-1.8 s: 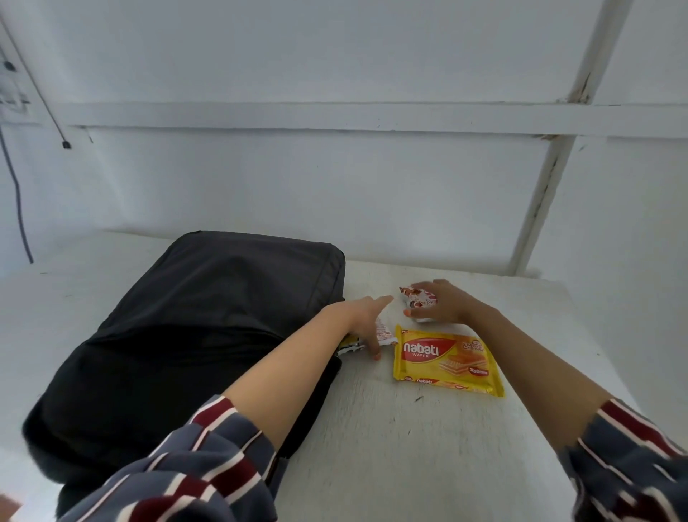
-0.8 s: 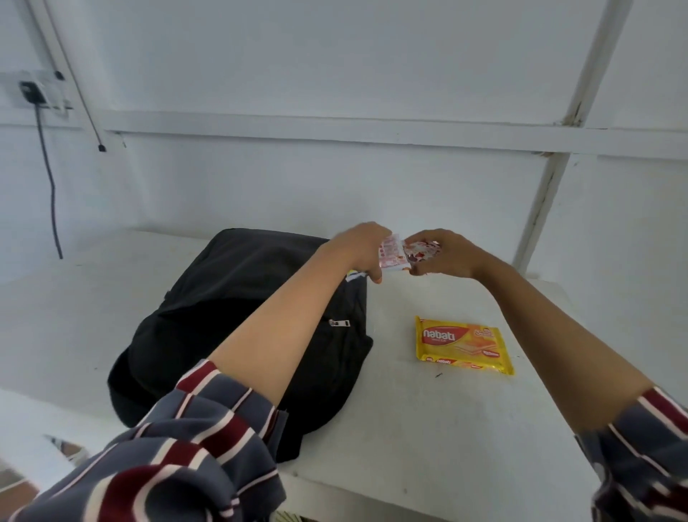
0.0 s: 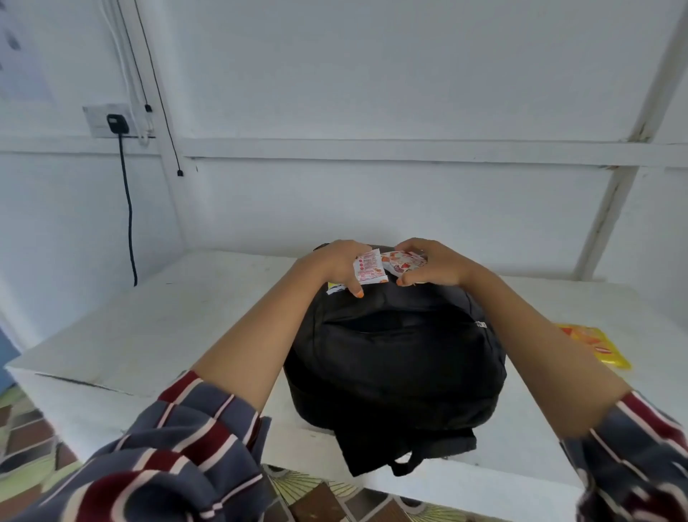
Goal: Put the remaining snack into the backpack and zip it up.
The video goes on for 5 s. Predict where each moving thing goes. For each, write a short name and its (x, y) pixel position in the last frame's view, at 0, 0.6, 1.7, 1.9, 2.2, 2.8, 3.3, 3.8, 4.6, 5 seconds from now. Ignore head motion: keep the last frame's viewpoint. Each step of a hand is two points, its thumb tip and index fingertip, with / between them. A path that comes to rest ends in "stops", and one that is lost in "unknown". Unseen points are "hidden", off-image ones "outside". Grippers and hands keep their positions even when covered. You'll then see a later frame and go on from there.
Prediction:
red and white snack packet: (402, 262) (418, 275) (390, 325) (393, 315) (404, 304) (404, 298) (404, 294) (412, 306) stops
white and yellow snack packet: (362, 270) (367, 277) (379, 255) (378, 253) (378, 256) (379, 258) (376, 260) (376, 263) (383, 267) (445, 263)
left hand: (363, 294)/(368, 249) (366, 309)/(379, 257) (361, 273)/(387, 262) (360, 270)/(386, 259) (361, 271)/(387, 260) (364, 276)/(386, 260) (365, 279)/(385, 261) (362, 276)/(380, 277) (359, 286)/(374, 292) (370, 285)/(395, 287)
right hand: (399, 282)/(392, 253) (418, 296)/(415, 267) (387, 338)/(387, 312) (393, 332)/(401, 319) (408, 323)/(414, 305) (406, 306)/(415, 267) (411, 309)/(408, 275) (398, 263)/(395, 236) (391, 268)/(382, 254) (466, 265)/(464, 249)

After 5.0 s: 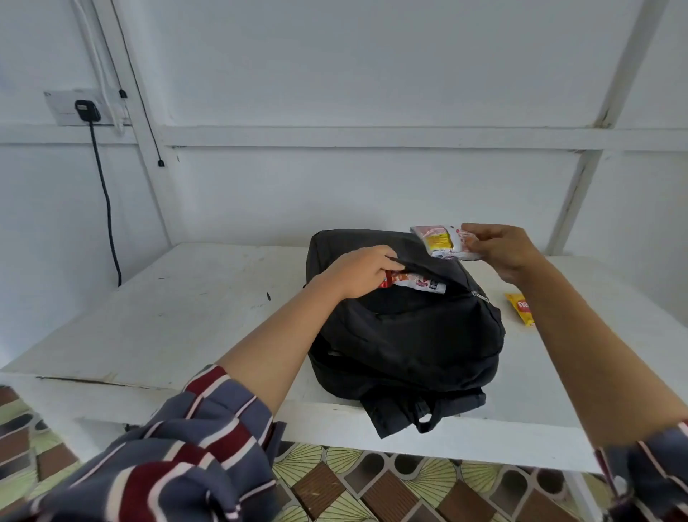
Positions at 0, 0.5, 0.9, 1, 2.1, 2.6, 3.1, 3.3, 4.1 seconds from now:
white and yellow snack packet: (446, 242) (414, 283) (411, 277) (410, 278) (415, 271) (416, 264) (422, 263) hidden hidden
left hand: (379, 265)/(401, 267) (386, 245)/(407, 238) (391, 255)/(408, 241) (390, 255)/(407, 242) (397, 260)/(408, 247) (396, 261)/(407, 249) (398, 263)/(409, 249) (396, 262)/(408, 249) (406, 274)/(410, 279)
right hand: (466, 243)/(462, 229) (438, 275)/(424, 259) (439, 276)/(436, 271) (437, 286)/(438, 283) (410, 285)/(426, 239) (413, 268)/(436, 210) (418, 269)/(428, 219) (415, 277)/(430, 217) (422, 282)/(431, 230)

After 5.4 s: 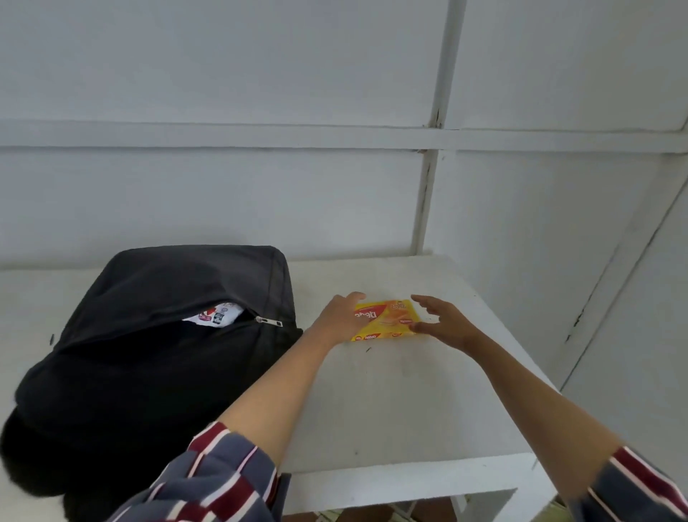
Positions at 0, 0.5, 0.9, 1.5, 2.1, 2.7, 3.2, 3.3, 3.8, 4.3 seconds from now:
black backpack: (161, 361) (161, 361) (161, 361) (161, 361) (161, 361) (169, 365) (174, 359) (174, 358) (178, 357) (186, 356)
yellow Nabati wafer pack: (382, 320) (385, 317) (384, 306) (258, 322) (162, 374) (166, 350) (157, 330) (157, 327) (156, 333) (139, 332)
left hand: (369, 315)/(364, 292) (369, 338)/(371, 325) (365, 329)/(363, 302) (243, 342)/(249, 313) (142, 401)/(146, 363) (150, 373)/(135, 317) (126, 330)/(106, 286) (127, 329)/(109, 281) (142, 348)/(144, 287) (131, 311)/(151, 292)
right hand: (408, 328)/(411, 297) (399, 329)/(400, 305) (404, 315)/(404, 289) (305, 315)/(314, 277) (195, 393)/(217, 327) (209, 360)/(228, 324) (199, 322)/(214, 270) (198, 316)/(212, 273) (193, 321)/(195, 281) (197, 312)/(197, 286)

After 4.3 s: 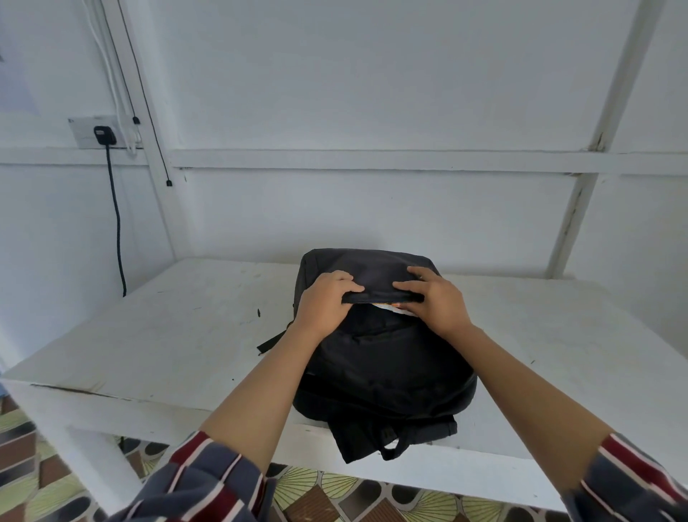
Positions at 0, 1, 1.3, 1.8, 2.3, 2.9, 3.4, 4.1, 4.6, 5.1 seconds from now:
yellow Nabati wafer pack: (367, 311) (340, 307) (340, 307) (340, 307) (340, 307) (340, 307) hidden hidden hidden hidden
left hand: (350, 295)/(361, 282) (418, 308)/(421, 289) (458, 325)/(450, 292) (464, 310)/(454, 305) (456, 317)/(443, 305) (439, 304)/(429, 316) (398, 304)/(386, 320) (333, 294)/(334, 310) (331, 292)/(324, 307) (283, 304)/(285, 307)
right hand: (396, 303)/(394, 281) (455, 320)/(449, 312) (456, 312)/(458, 299) (465, 303)/(466, 304) (466, 326)/(456, 306) (451, 328)/(440, 317) (450, 321)/(439, 307) (415, 311)/(411, 311) (343, 312)/(341, 287) (355, 317)/(352, 312)

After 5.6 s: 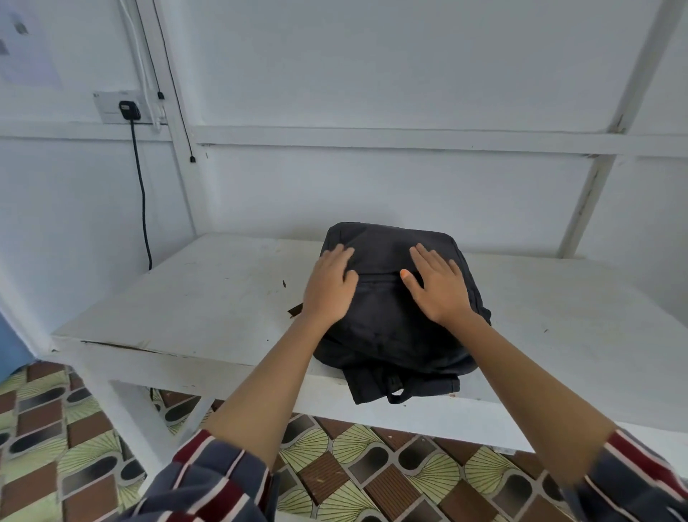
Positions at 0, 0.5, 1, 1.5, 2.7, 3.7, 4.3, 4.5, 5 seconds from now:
left hand: (350, 266)/(350, 244) (391, 270)/(387, 259) (481, 310)/(480, 289) (474, 313)/(475, 293) (480, 360)/(484, 337) (458, 351)/(449, 356) (413, 356)/(403, 357) (403, 358)/(395, 359) (367, 350)/(358, 346)
right hand: (405, 270)/(412, 246) (464, 278)/(451, 267) (491, 327)/(484, 306) (495, 317)/(485, 311) (482, 355)/(500, 354) (480, 350)/(483, 345) (421, 357)/(420, 346) (426, 359)/(427, 355) (426, 365)/(430, 358)

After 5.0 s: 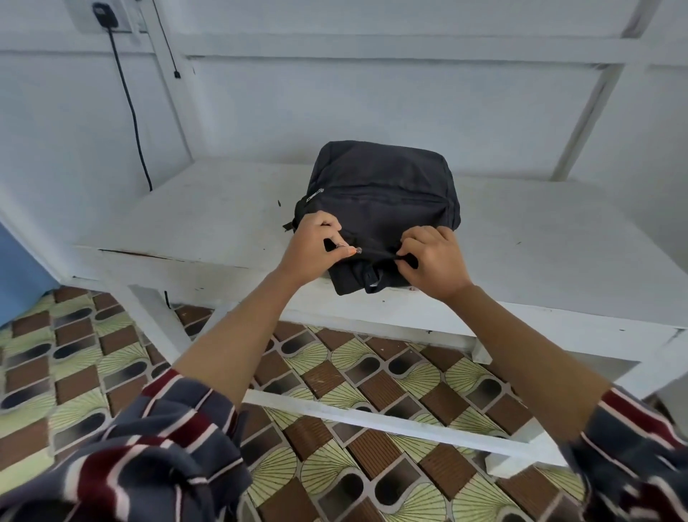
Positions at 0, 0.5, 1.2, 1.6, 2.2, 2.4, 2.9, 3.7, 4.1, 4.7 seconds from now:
left hand: (349, 250)/(342, 247) (333, 249)/(327, 248) (302, 237)/(296, 240) (292, 223)/(290, 227) (293, 219)/(290, 221) (295, 213)/(292, 214) (295, 210)/(293, 211) (297, 198)/(295, 189) (316, 208)/(329, 205) (320, 196)/(327, 192)
right hand: (401, 263)/(405, 257) (368, 261)/(381, 265) (328, 256)/(338, 254) (318, 245)/(323, 228) (315, 250)/(307, 237) (315, 230)/(311, 236) (292, 226)/(298, 200) (299, 230)/(299, 216) (392, 212)/(377, 200) (451, 225)/(438, 215)

